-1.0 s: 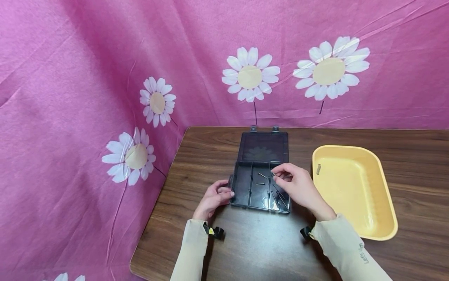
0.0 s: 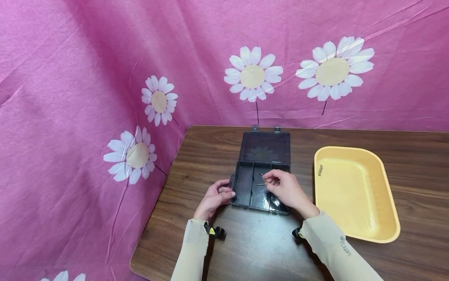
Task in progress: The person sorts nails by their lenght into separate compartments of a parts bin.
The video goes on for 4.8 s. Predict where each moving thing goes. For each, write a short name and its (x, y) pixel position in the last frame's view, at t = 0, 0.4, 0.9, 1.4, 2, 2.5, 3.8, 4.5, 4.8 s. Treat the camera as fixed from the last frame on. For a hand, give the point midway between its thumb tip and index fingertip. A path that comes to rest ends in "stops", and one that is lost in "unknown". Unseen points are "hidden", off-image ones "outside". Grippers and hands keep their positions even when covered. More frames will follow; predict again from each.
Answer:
short silver nail: (265, 180) (264, 181) (262, 185) (261, 188) (261, 192) stops
right hand: (271, 183) (270, 184) (268, 187) (266, 189) (267, 187) (274, 177) (326, 145) (337, 155) (332, 165)

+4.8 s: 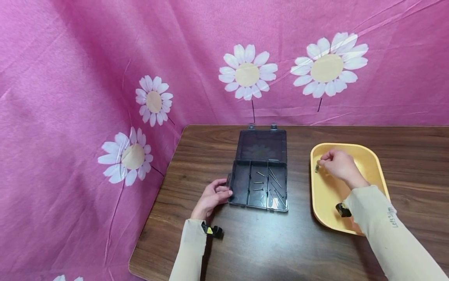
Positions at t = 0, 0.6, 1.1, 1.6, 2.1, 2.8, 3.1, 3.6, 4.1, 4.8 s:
short silver nail: (318, 168) (316, 169) (316, 169) (319, 173) (324, 181) (329, 180) (329, 180) (329, 182) (330, 180) (332, 176)
right hand: (327, 162) (324, 168) (324, 168) (328, 171) (334, 177) (342, 182) (342, 183) (339, 184) (340, 181) (340, 176)

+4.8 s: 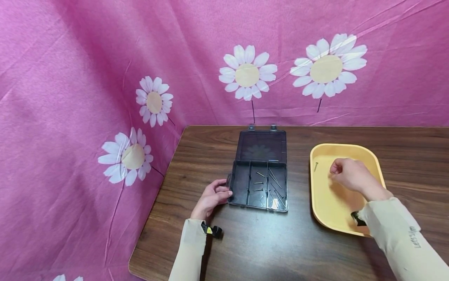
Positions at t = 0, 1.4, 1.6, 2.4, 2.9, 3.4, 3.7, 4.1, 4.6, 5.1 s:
short silver nail: (331, 176) (338, 162) (338, 162) (333, 157) (324, 158) (307, 163) (297, 168) (284, 175) (270, 185) (262, 192)
right hand: (339, 176) (346, 163) (346, 161) (343, 157) (332, 160) (313, 165) (304, 170) (290, 178) (276, 188) (268, 194)

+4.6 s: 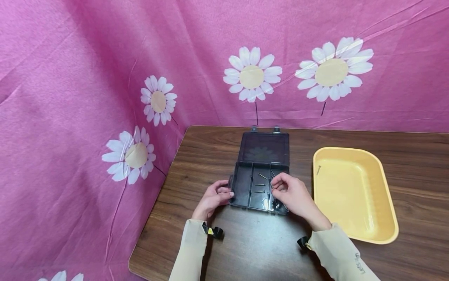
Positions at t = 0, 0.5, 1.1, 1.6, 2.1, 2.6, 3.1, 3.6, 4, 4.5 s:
short silver nail: (272, 187) (264, 194) (260, 197) (258, 199) (257, 202) hidden hidden hidden hidden hidden
right hand: (279, 190) (270, 196) (266, 199) (264, 200) (263, 199) (270, 192) (283, 178) (303, 166) (321, 157) (341, 149)

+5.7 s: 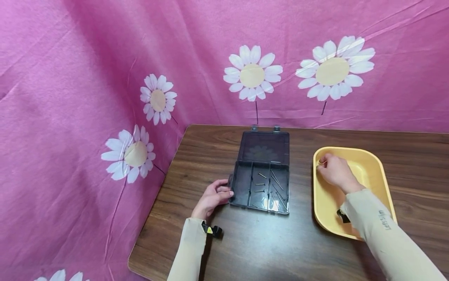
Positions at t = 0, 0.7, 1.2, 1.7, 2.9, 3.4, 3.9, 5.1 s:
short silver nail: (319, 168) (318, 170) (320, 174) (320, 175) (324, 176) (328, 173) (330, 169) (327, 160)
right hand: (327, 166) (325, 170) (330, 175) (329, 176) (334, 176) (337, 173) (339, 170) (337, 162)

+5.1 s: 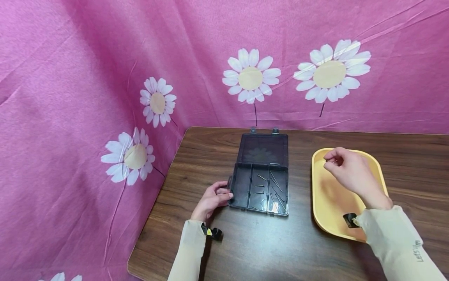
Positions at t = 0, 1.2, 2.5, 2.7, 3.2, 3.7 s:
short silver nail: (325, 162) (298, 167) (267, 190) (263, 192) (259, 196) (259, 197)
right hand: (335, 163) (305, 168) (274, 192) (270, 195) (266, 200) (265, 200)

